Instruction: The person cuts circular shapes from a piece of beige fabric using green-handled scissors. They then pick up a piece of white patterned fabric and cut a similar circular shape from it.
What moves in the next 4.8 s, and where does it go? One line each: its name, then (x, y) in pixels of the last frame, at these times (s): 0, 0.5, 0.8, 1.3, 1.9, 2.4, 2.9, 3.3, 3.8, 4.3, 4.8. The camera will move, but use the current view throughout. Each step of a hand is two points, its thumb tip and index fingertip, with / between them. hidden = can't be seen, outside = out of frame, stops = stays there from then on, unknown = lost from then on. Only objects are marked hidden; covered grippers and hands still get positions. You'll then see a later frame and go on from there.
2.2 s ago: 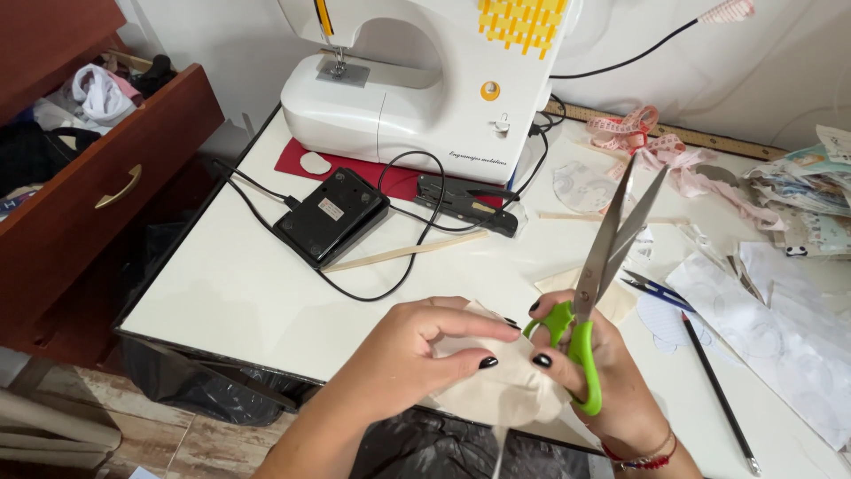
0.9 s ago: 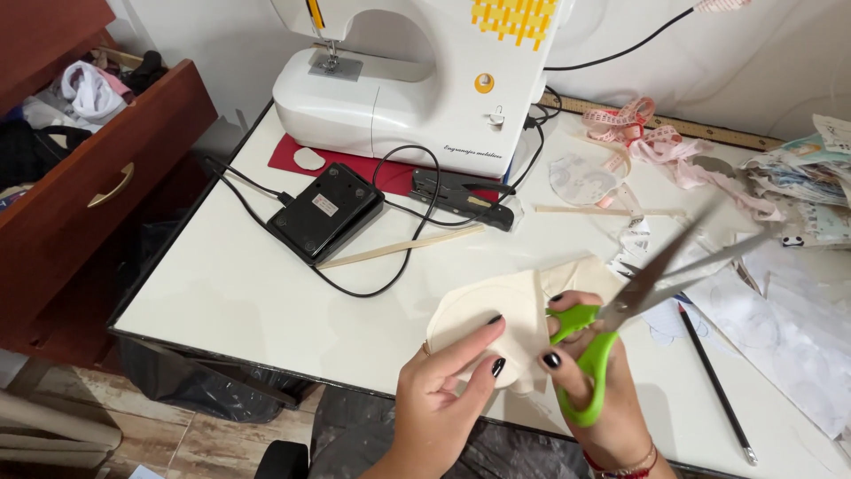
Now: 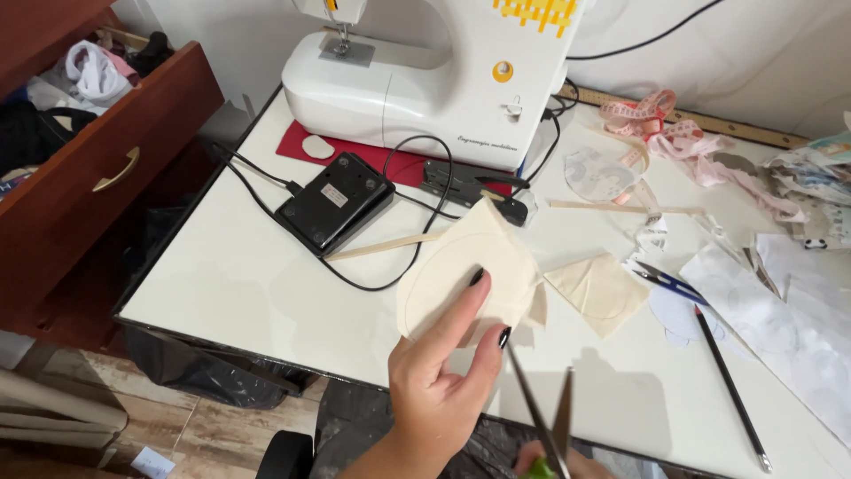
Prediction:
green-handled scissors: (556, 452) (536, 379) (541, 371) (543, 377) (540, 383) (543, 386) (540, 390) (541, 394) (549, 410) (559, 386) (555, 389)
beige fabric piece with traced circle: (468, 277) (472, 292) (480, 299) (482, 307) (481, 306) (479, 304) (473, 297) (472, 298) (477, 301) (490, 319) (487, 324)
left hand: (495, 331)/(477, 288) (504, 338)/(482, 301) (517, 348)/(491, 311) (522, 357)/(497, 320) (519, 359)/(499, 321) (509, 359)/(498, 317) (496, 357)/(494, 310) (490, 355)/(492, 313) (488, 363)/(501, 315) (495, 377)/(513, 334) (492, 381)/(511, 339)
right hand: (526, 478)/(520, 472) (524, 445)/(492, 369) (518, 435)/(496, 359) (513, 434)/(494, 372) (508, 429)/(503, 407) (507, 428)/(508, 384) (503, 427)/(505, 399) (501, 426)/(506, 405) (516, 450)/(500, 410) (536, 438)/(515, 412) (528, 437)/(500, 391)

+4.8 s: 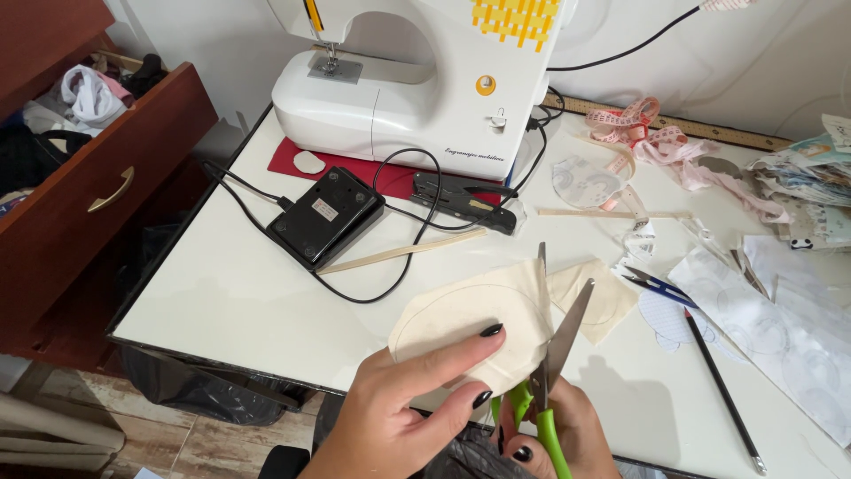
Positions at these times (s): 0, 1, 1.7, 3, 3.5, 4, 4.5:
green-handled scissors: (543, 390) (541, 397) (539, 396) (536, 401) (535, 404) (521, 384) (521, 395)
beige fabric piece with traced circle: (472, 327) (468, 342) (463, 344) (453, 341) (448, 342) (454, 293) (462, 280)
left hand: (479, 383)/(495, 342) (464, 393)/(498, 343) (460, 394)/(496, 344) (428, 382)/(482, 340) (417, 382)/(475, 341) (455, 352)/(430, 280) (488, 334)/(460, 288)
right hand: (517, 438)/(491, 394) (524, 450)/(494, 406) (511, 447)/(497, 408) (505, 445)/(508, 426) (504, 446)/(514, 433) (491, 427)/(493, 405) (493, 438)/(479, 403)

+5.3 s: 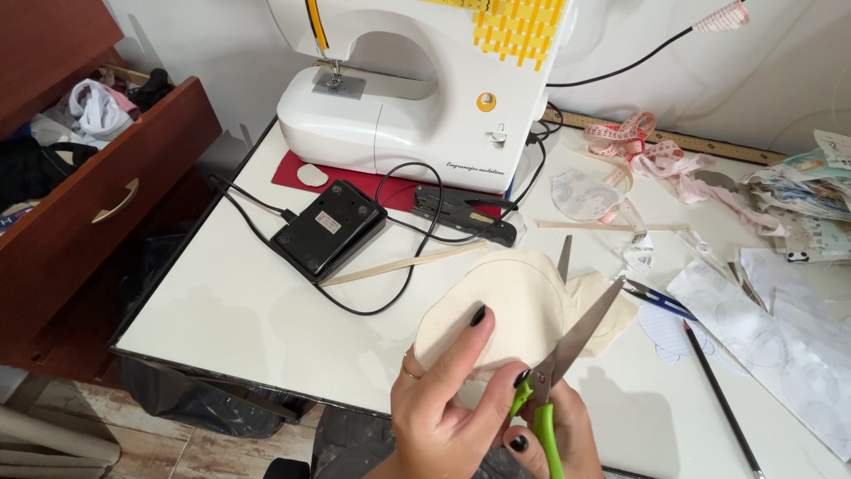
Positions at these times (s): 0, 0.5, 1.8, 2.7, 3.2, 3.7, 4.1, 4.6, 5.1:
green-handled scissors: (543, 382) (540, 389) (540, 398) (557, 388) (545, 392) (541, 400) (552, 409) (553, 398) (548, 399)
beige fabric piece with traced circle: (489, 314) (485, 317) (484, 312) (498, 335) (482, 335) (474, 339) (489, 346) (493, 352) (486, 346)
left hand: (517, 358)/(482, 323) (506, 361)/(479, 323) (480, 361)/(489, 316) (494, 385)/(509, 334) (468, 386)/(496, 332) (452, 383)/(496, 334) (462, 394)/(511, 340) (461, 402)/(515, 341) (447, 394)/(505, 341)
right hand: (511, 432)/(501, 401) (505, 432)/(500, 395) (503, 431)/(502, 413) (523, 432)/(509, 384) (508, 432)/(503, 404) (506, 436)/(507, 422) (516, 443)/(507, 411) (524, 443)/(535, 427) (514, 436)/(509, 407)

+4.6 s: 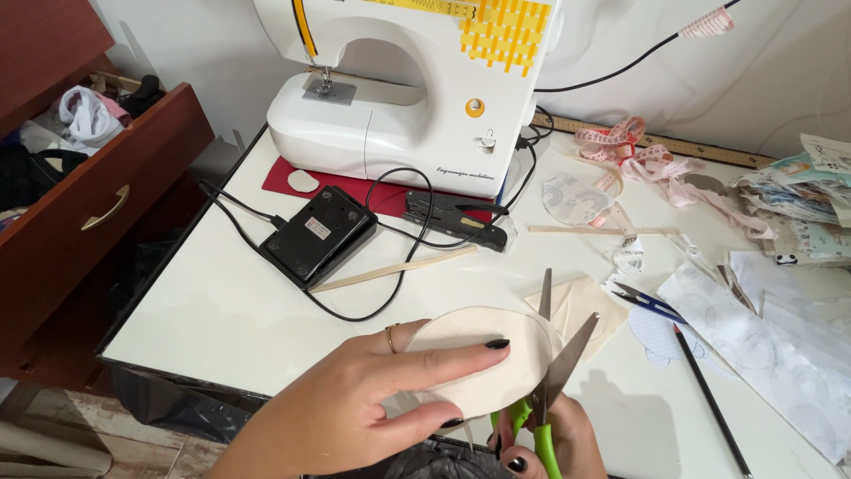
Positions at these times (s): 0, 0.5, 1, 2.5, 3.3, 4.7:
green-handled scissors: (543, 403) (538, 404) (537, 405) (549, 371) (544, 370) (576, 309)
beige fabric piece with traced circle: (480, 358) (470, 352) (465, 347) (497, 304) (495, 293) (348, 281)
beige fabric offcut strip: hidden hidden hidden (470, 410) (470, 410) (535, 321)
left hand: (449, 409)/(501, 347) (434, 401)/(491, 347) (429, 392)/(480, 341) (500, 326)/(501, 284) (490, 316)/(502, 273) (327, 304)/(320, 269)
right hand: (512, 449)/(524, 432) (504, 442)/(499, 413) (502, 442)/(501, 420) (516, 407)/(507, 377) (509, 400)/(512, 386) (582, 314)/(569, 282)

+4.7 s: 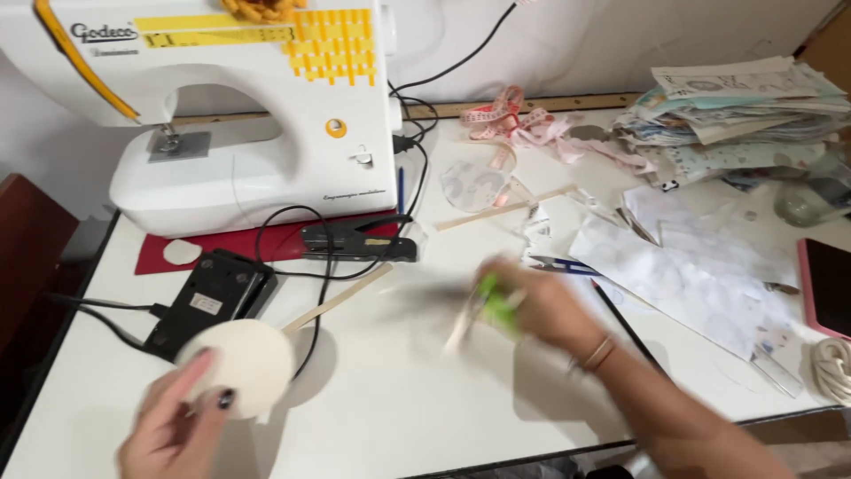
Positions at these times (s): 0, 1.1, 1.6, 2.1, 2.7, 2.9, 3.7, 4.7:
green-handled scissors: (496, 301) (618, 242) (583, 287) (567, 300) (491, 411) (487, 406) (485, 402) (481, 410)
beige fabric piece with traced circle: (237, 367) (406, 382) (406, 382) (406, 382) hidden hidden hidden hidden
square beige fabric piece with traced circle: hidden (512, 282) (484, 313) (472, 338) (414, 322) (413, 331) (403, 337) (398, 341)
beige fabric offcut strip: (460, 327) (526, 199) stops
left hand: (228, 393)/(209, 359) (489, 291)/(477, 298) (464, 355)/(436, 297) (455, 403)/(488, 379) (444, 368)/(420, 327) (448, 375)/(415, 338) (439, 381)/(405, 346) (433, 388)/(409, 357)
right hand: (504, 303)/(481, 278) (584, 272)/(587, 241) (521, 328)/(542, 290) (512, 346)/(528, 305) outside/(449, 404) outside/(444, 394) (460, 464)/(452, 418) (451, 461)/(452, 438)

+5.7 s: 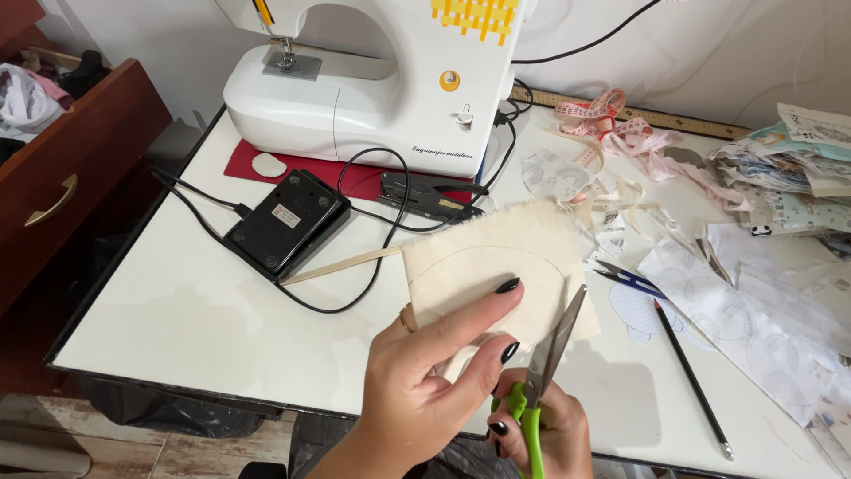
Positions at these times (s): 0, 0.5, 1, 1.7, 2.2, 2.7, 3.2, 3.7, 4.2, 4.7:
green-handled scissors: (533, 386) (533, 386) (539, 389) (540, 379) (537, 380) (537, 384) (538, 388) (540, 390) (536, 376) (511, 378)
square beige fabric piece with traced circle: (495, 279) (490, 275) (505, 282) (503, 293) (503, 295) (499, 295) (496, 295) (501, 293) (480, 278) (451, 273)
left hand: (506, 338)/(510, 299) (499, 335)/(505, 295) (490, 351)/(499, 272) (493, 358)/(492, 279) (477, 361)/(494, 281) (462, 363)/(496, 277) (448, 365)/(501, 281) (445, 356)/(490, 298) (431, 326)/(436, 287) (390, 298)/(379, 285)
right hand: (494, 416)/(496, 395) (493, 419)/(496, 397) (505, 436)/(490, 380) (504, 418)/(499, 389) (500, 417)/(496, 389) (499, 422)/(498, 398) (502, 425)/(505, 409) (504, 428)/(508, 411) (503, 405)/(514, 396) (483, 414)/(487, 401)

